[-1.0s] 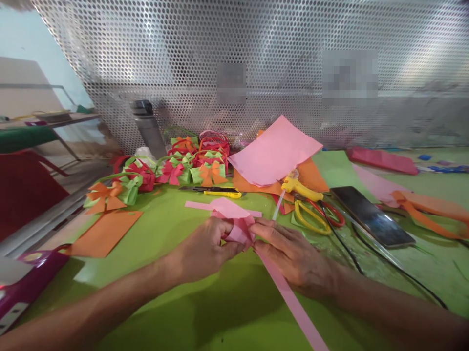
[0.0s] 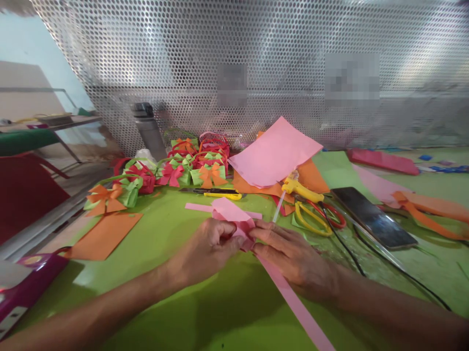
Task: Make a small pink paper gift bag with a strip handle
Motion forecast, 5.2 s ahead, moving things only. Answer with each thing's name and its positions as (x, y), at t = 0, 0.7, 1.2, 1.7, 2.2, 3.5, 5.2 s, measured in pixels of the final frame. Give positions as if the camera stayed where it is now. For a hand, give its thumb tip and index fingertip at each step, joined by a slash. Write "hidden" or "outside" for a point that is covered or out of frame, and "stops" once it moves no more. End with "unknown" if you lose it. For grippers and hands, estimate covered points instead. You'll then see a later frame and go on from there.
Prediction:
folded pink paper bag: (234, 218) (212, 192) (212, 188) (225, 208) (212, 192) (220, 207) (222, 210)
pink paper strip: (289, 294) (256, 240) (229, 246) (229, 246) (229, 246) (241, 240) (240, 242)
yellow hot glue gun: (300, 189) (300, 189) (300, 189) (293, 187) (298, 171) (305, 281) (305, 282)
left hand: (248, 238)/(243, 256) (219, 204)/(219, 208) (217, 191)/(223, 185) (229, 211)/(235, 198) (221, 208)/(220, 220) (247, 251)/(244, 222) (251, 260)/(245, 218)
right hand: (263, 254)/(250, 249) (252, 261)/(268, 278) (255, 230)/(265, 238) (297, 196)/(298, 185) (292, 185)/(294, 179) (332, 327)/(297, 277) (340, 332)/(311, 296)

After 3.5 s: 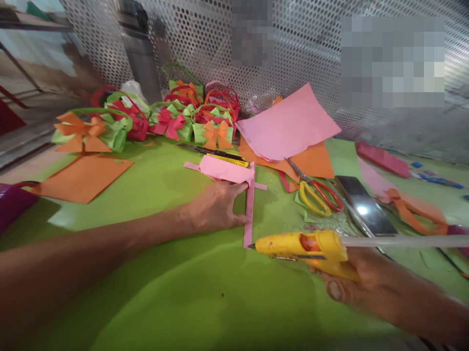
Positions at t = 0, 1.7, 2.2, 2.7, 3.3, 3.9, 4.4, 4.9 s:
yellow hot glue gun: (311, 251) (306, 251) (308, 251) (307, 257) (320, 257) (310, 255) hidden hidden
right hand: (324, 288)/(294, 246) (327, 292)/(302, 262) (328, 294)/(304, 270) (322, 288)/(302, 263) (324, 294)/(322, 292) (317, 293)/(301, 279) unknown

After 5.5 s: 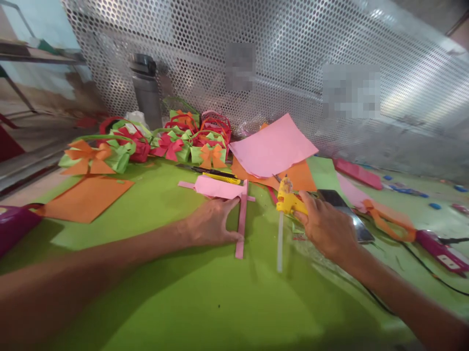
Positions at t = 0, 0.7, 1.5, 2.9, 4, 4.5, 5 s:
folded pink paper bag: (219, 188) (219, 189) (219, 190) (215, 186) (241, 187) (253, 191) (252, 191)
pink paper strip: (243, 219) (242, 219) (243, 218) (243, 213) (326, 158) (366, 193) (365, 202)
left hand: (242, 235)/(243, 200) (244, 237)/(244, 199) (246, 239)/(245, 200) (239, 238)/(244, 190) (250, 206)/(256, 202) (259, 209)/(265, 203) (259, 210)/(269, 201)
right hand: (299, 211)/(301, 194) (259, 230)/(262, 236) (244, 250)/(253, 247) (239, 211)/(242, 212) (272, 188)/(270, 191) (284, 194)/(284, 197) (279, 198)/(280, 197)

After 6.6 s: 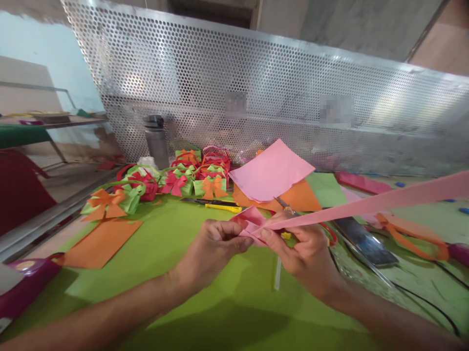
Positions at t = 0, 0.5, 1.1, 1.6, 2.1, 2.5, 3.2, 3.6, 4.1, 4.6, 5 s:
folded pink paper bag: (250, 224) (250, 224) (246, 220) (246, 219) (244, 247) (244, 249) (242, 247) (244, 230) (247, 224) (250, 225) (250, 225)
pink paper strip: (355, 209) (353, 212) (351, 226) (337, 261) (272, 286) (264, 281) (256, 283) (235, 289) (256, 291) (248, 293) (253, 294)
left hand: (257, 242)/(255, 249) (257, 237)/(252, 249) (254, 235)/(246, 252) (257, 232)/(247, 249) (261, 226)/(255, 247) (258, 224)/(257, 240) (258, 224)/(255, 240) (252, 224)/(249, 242) (260, 237)/(258, 251) (259, 236)/(262, 246) (257, 238)/(258, 250)
right hand: (265, 231)/(262, 234) (263, 232)/(261, 236) (263, 233)/(260, 233) (264, 235)/(255, 233) (266, 238)/(252, 230) (267, 241)/(252, 229) (268, 243)/(251, 237) (257, 249)/(252, 238) (264, 231)/(259, 233) (264, 230)/(266, 228) (262, 229)/(270, 227)

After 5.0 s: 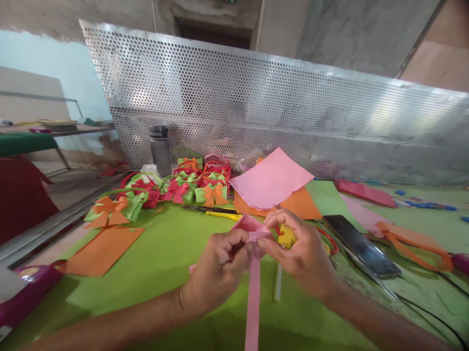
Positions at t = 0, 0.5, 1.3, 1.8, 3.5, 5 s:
folded pink paper bag: (251, 233) (252, 233) (250, 231) (241, 228) (235, 218) (238, 218)
pink paper strip: (254, 302) (258, 299) (255, 300) (254, 277) (247, 249) (251, 251)
left hand: (257, 245)/(259, 258) (262, 241)/(260, 256) (257, 240)/(256, 256) (237, 206)/(237, 212) (226, 194)/(220, 202) (240, 210)/(238, 211)
right hand: (263, 237)/(270, 235) (262, 236)/(269, 236) (265, 237)/(267, 236) (257, 237)/(268, 219) unknown

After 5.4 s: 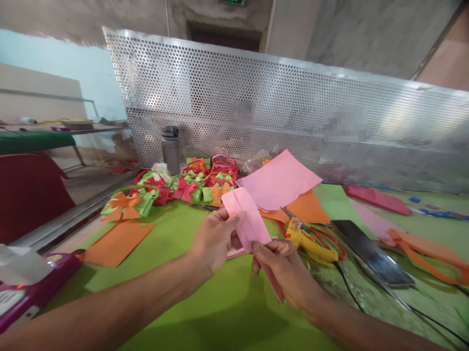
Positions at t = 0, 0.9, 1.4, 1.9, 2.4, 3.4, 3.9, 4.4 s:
folded pink paper bag: (247, 219) (248, 219) (247, 220) (241, 211) (258, 226) (252, 221) (257, 223) (260, 223)
pink paper strip: (260, 252) (261, 251) (259, 250) (239, 240) (254, 251) (239, 244) (240, 249) (245, 262)
pink paper strip: (235, 253) (235, 253) (235, 253) (235, 253) (235, 253) (235, 253) (232, 270) (244, 285)
left hand: (252, 215)/(249, 215) (237, 198)/(238, 203) (242, 201)/(242, 209) (242, 200)/(237, 223) (267, 223)/(275, 234) (267, 219)/(267, 234) (262, 232)/(261, 242) (255, 242)/(239, 237)

